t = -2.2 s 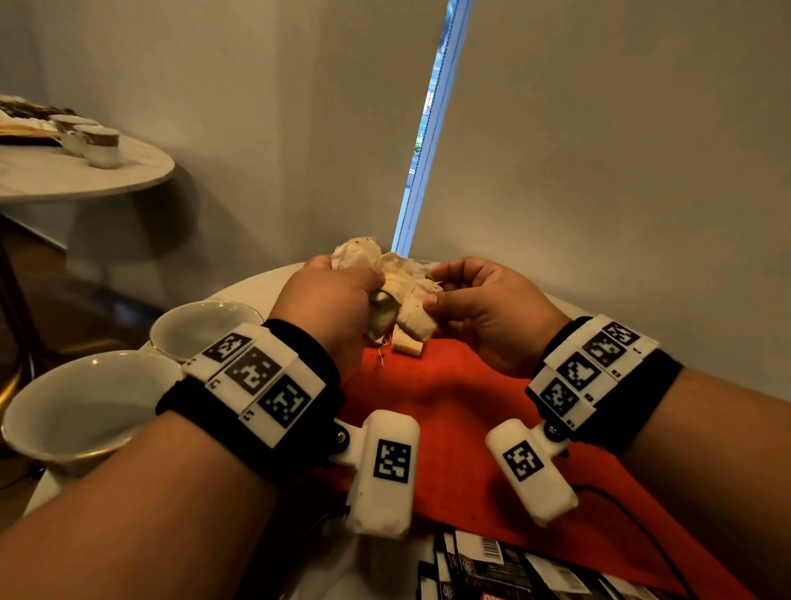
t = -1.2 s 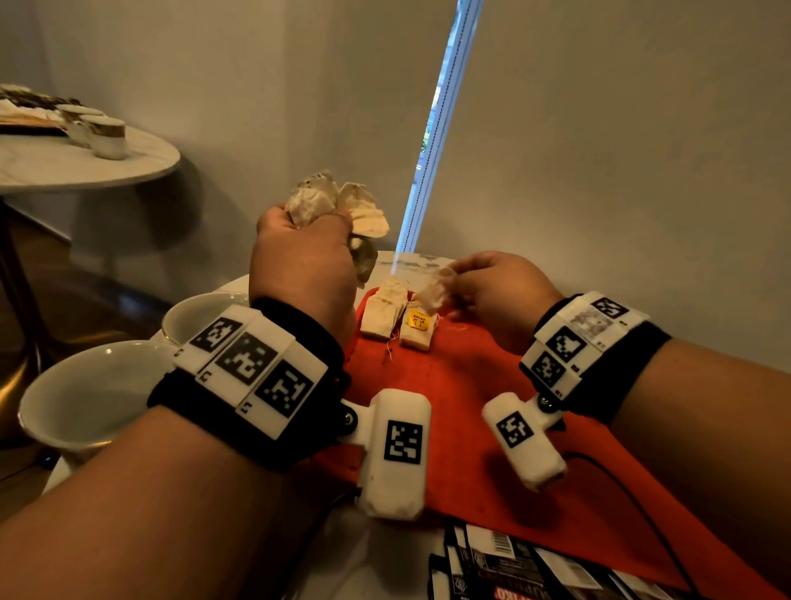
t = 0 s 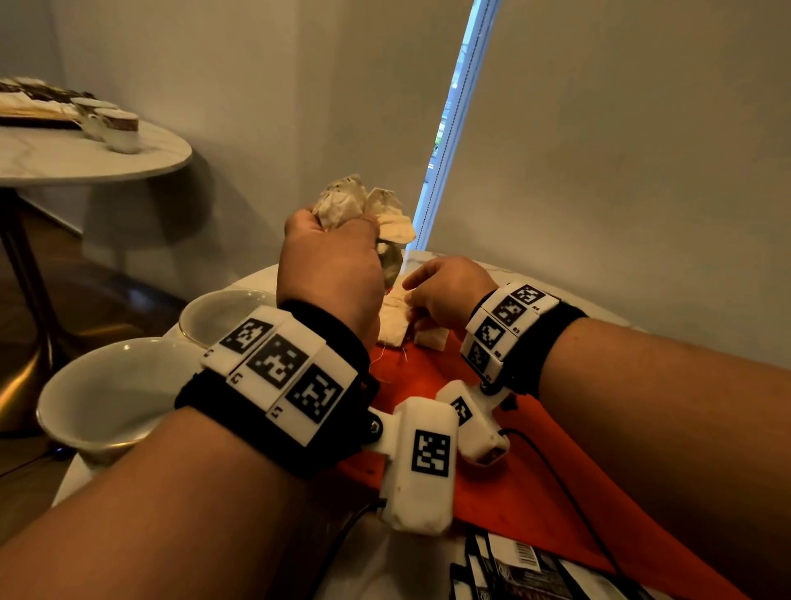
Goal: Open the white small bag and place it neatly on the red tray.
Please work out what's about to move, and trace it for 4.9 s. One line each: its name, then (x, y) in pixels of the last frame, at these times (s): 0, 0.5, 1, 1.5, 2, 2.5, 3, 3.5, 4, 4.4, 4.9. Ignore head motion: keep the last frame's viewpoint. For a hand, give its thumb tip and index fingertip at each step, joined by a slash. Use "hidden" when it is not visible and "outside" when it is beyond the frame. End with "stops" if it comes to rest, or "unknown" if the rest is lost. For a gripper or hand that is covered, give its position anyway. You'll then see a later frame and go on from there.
bunch of white tea bags: (365, 210) (404, 236) (415, 255) (387, 244) (368, 231) (381, 237) (407, 251) (420, 257) (426, 267) (412, 257) (378, 223)
white tea bag: hidden (438, 245) (454, 279) (460, 278) (438, 346) (431, 333) (437, 340) stops
left hand: (367, 210)/(347, 198) (417, 242)/(407, 225) (431, 266)/(426, 249) (389, 263)/(384, 259) (394, 259)/(363, 234) (385, 252)/(374, 224) (412, 265)/(406, 234) (435, 281)/(435, 259) (428, 292)/(443, 272) (410, 273)/(416, 268) (380, 235)/(384, 214)
right hand: (408, 302)/(402, 294) (463, 219)/(450, 243) (452, 267)/(449, 258) (472, 272)/(472, 265) (447, 337)/(444, 332) (438, 323)/(434, 317) (455, 252)/(452, 267) (431, 262)/(436, 258) (445, 276)/(447, 256) (454, 277)/(455, 262) (462, 298)/(457, 282)

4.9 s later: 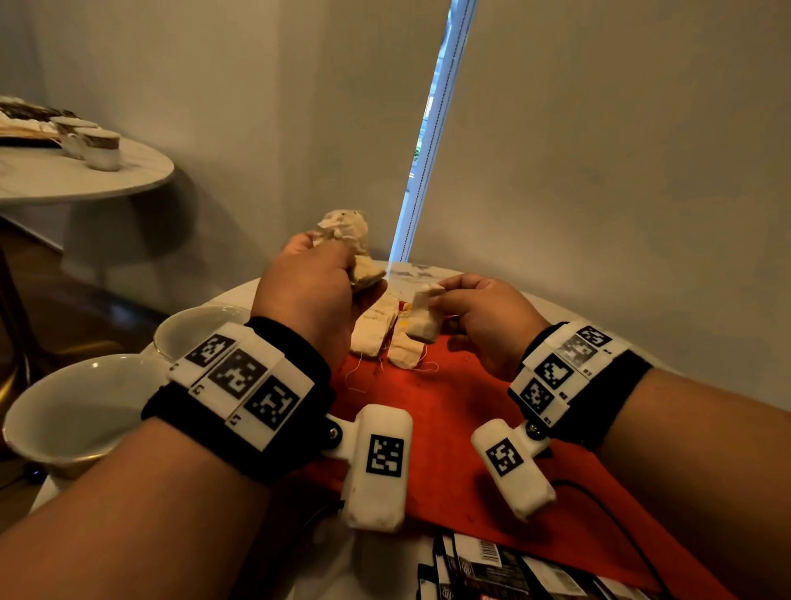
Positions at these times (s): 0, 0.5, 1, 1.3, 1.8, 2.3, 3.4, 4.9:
bunch of white tea bags: (349, 240) (332, 222) (335, 221) (344, 229) (375, 251) (383, 259) (353, 252) (387, 264)
white tea bag: (424, 314) (351, 362) (356, 342) (368, 350) stops
white tea bag: hidden hidden hidden hidden hidden (402, 295) (428, 335) (405, 354)
left hand: (350, 252)/(354, 232) (332, 233)/(332, 207) (332, 235)/(335, 208) (343, 243)/(341, 213) (389, 261)/(384, 245) (408, 267)/(407, 258) (355, 249)/(357, 238) (403, 267)/(407, 267)
right hand: (433, 309)/(428, 294) (369, 353)/(369, 350) (379, 342)/(382, 341) (387, 322)/(391, 318) (419, 245)/(417, 267) (401, 291)/(406, 270) (426, 333)/(429, 330) (405, 288)/(412, 284)

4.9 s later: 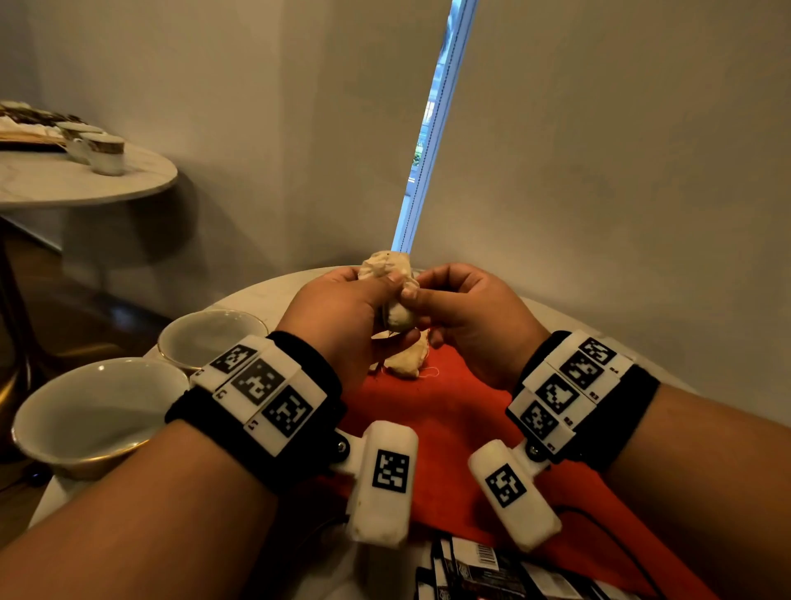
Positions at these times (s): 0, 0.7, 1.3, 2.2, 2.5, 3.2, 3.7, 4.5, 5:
bunch of white tea bags: (387, 270) (380, 270) (332, 243) (321, 231) (344, 242) (404, 271) (406, 269) (362, 259) (358, 252)
white tea bag: (400, 309) (408, 307) (410, 319) (363, 351) stops
white tea bag: hidden hidden hidden hidden hidden (408, 311) (417, 309) (421, 328) (407, 383)
left hand: (403, 273)/(407, 273) (395, 306)/(399, 281) (338, 239)/(338, 231) (313, 238)/(313, 222) (345, 252)/(344, 234) (409, 272)/(422, 285) (408, 297)/(429, 287) (363, 272)/(366, 253) (352, 259)/(351, 240)
right hand: (405, 294)/(412, 290) (413, 297)/(412, 290) (422, 317)/(423, 307) (375, 339)/(378, 345) (401, 321)/(399, 326) (408, 302)/(413, 274) (424, 284)/(440, 264) (439, 317)/(427, 309) (415, 369)/(405, 365)

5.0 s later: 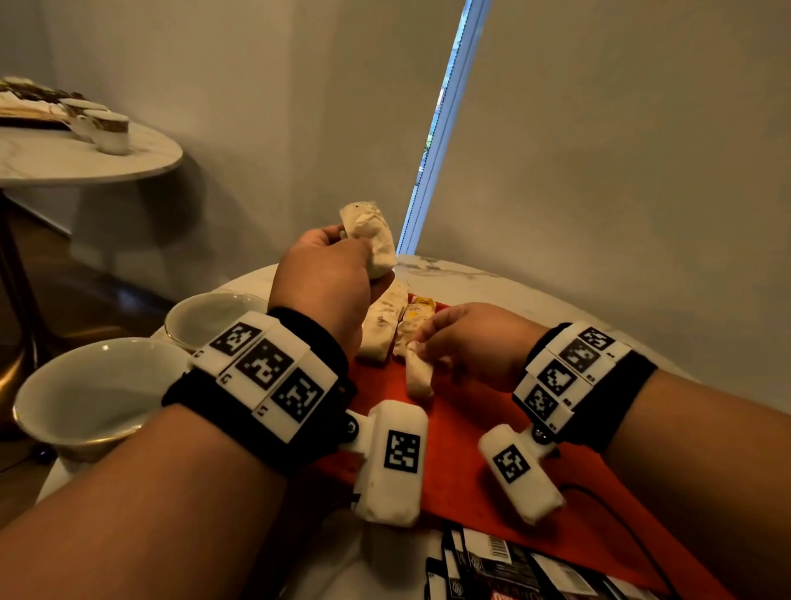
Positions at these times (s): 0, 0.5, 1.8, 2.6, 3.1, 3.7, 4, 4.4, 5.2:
bunch of white tea bags: (370, 235) (372, 233) (394, 246) (351, 227) (354, 225) (384, 244) (408, 254) (421, 275) (380, 251)
white tea bag: (418, 371) (409, 347) stops
white tea bag: hidden hidden (416, 270) (369, 347) (366, 339) (375, 349) stops
white tea bag: hidden hidden hidden hidden hidden hidden hidden (432, 261) (442, 306)
left hand: (364, 242)/(363, 222) (367, 242)/(364, 223) (393, 255)/(400, 252) (339, 223)/(336, 205) (346, 226)/(344, 208) (383, 250)/(384, 235) (408, 264)/(409, 255) (427, 277)/(430, 269) (389, 235)/(381, 234)
right hand: (425, 357)/(415, 353) (421, 335)/(414, 326) (422, 273)/(432, 267) (387, 349)/(383, 333) (383, 342)/(383, 327) (423, 307)/(417, 305) (444, 252)/(438, 270) (438, 274)/(441, 267) (459, 307)/(453, 296)

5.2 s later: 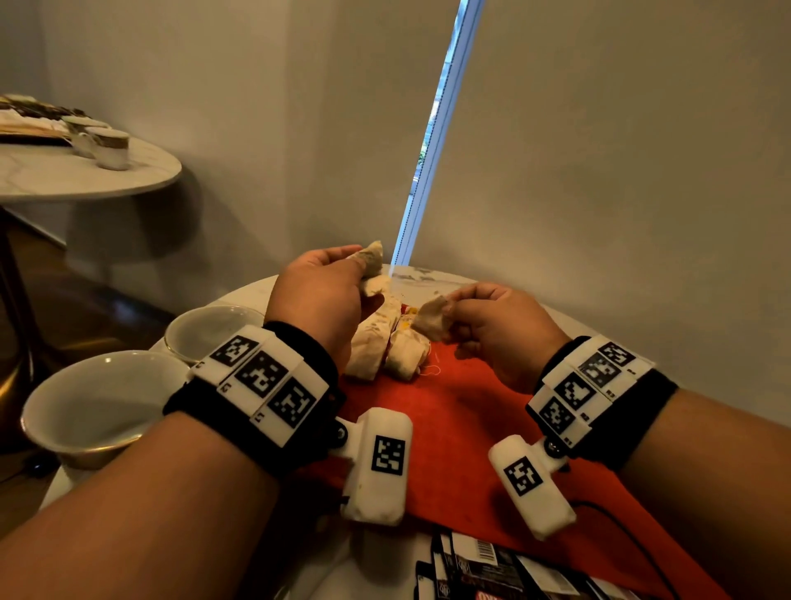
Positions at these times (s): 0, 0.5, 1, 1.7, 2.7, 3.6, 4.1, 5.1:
bunch of white tea bags: (372, 265) (371, 260) (381, 270) (404, 283) hidden hidden hidden hidden
white tea bag: (431, 318) (397, 365) (401, 361) (398, 367) stops
white tea bag: hidden hidden hidden (415, 274) (414, 320) (358, 359) (372, 356) (372, 356)
white tea bag: hidden hidden hidden hidden (364, 258) (362, 251) (382, 253) (418, 339)
left hand: (380, 250)/(373, 249) (377, 247)/(371, 246) (384, 259)/(376, 252) (416, 298)/(402, 272) (345, 256)/(338, 231) (344, 254)/(342, 224) (369, 276)/(366, 255) (390, 284)/(388, 293)
right hand: (449, 318)/(443, 308) (412, 362)/(409, 353) (414, 340)/(420, 339) (422, 288)/(425, 284) (424, 316)/(416, 305) (390, 349)/(389, 348) (419, 263)/(410, 283) (436, 339)/(428, 328)

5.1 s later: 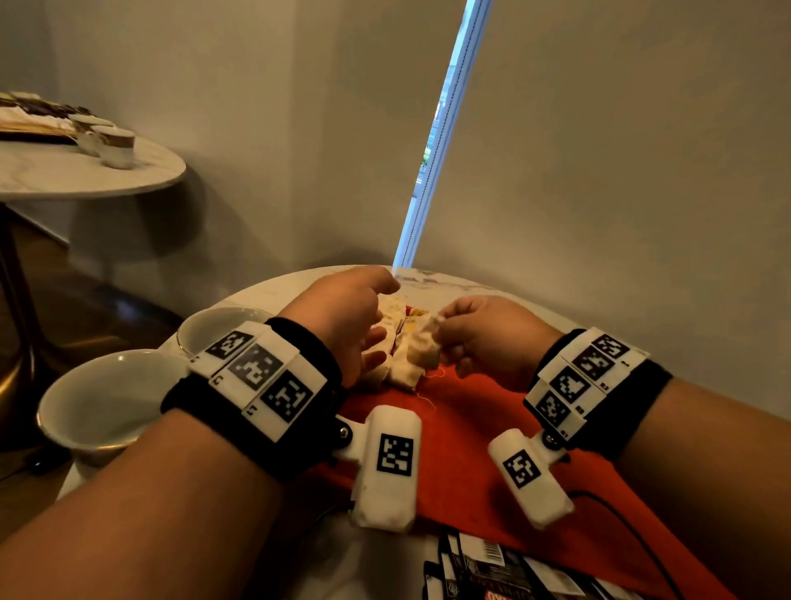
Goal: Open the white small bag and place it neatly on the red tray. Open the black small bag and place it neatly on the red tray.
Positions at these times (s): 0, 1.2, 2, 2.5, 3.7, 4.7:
white tea bag: (424, 341) (408, 365) (408, 365) (408, 365) (408, 365) hidden
left hand: (398, 286)/(396, 295) (395, 302)/(401, 309) (397, 314)/(398, 321) (394, 311)/(393, 319) (392, 318)/(394, 323) (405, 256)/(411, 270)
right hand: (442, 341)/(434, 330) (430, 328)/(429, 340) (440, 281)/(432, 309) (449, 279)/(439, 307) (450, 275)/(419, 328) outside/(707, 548)

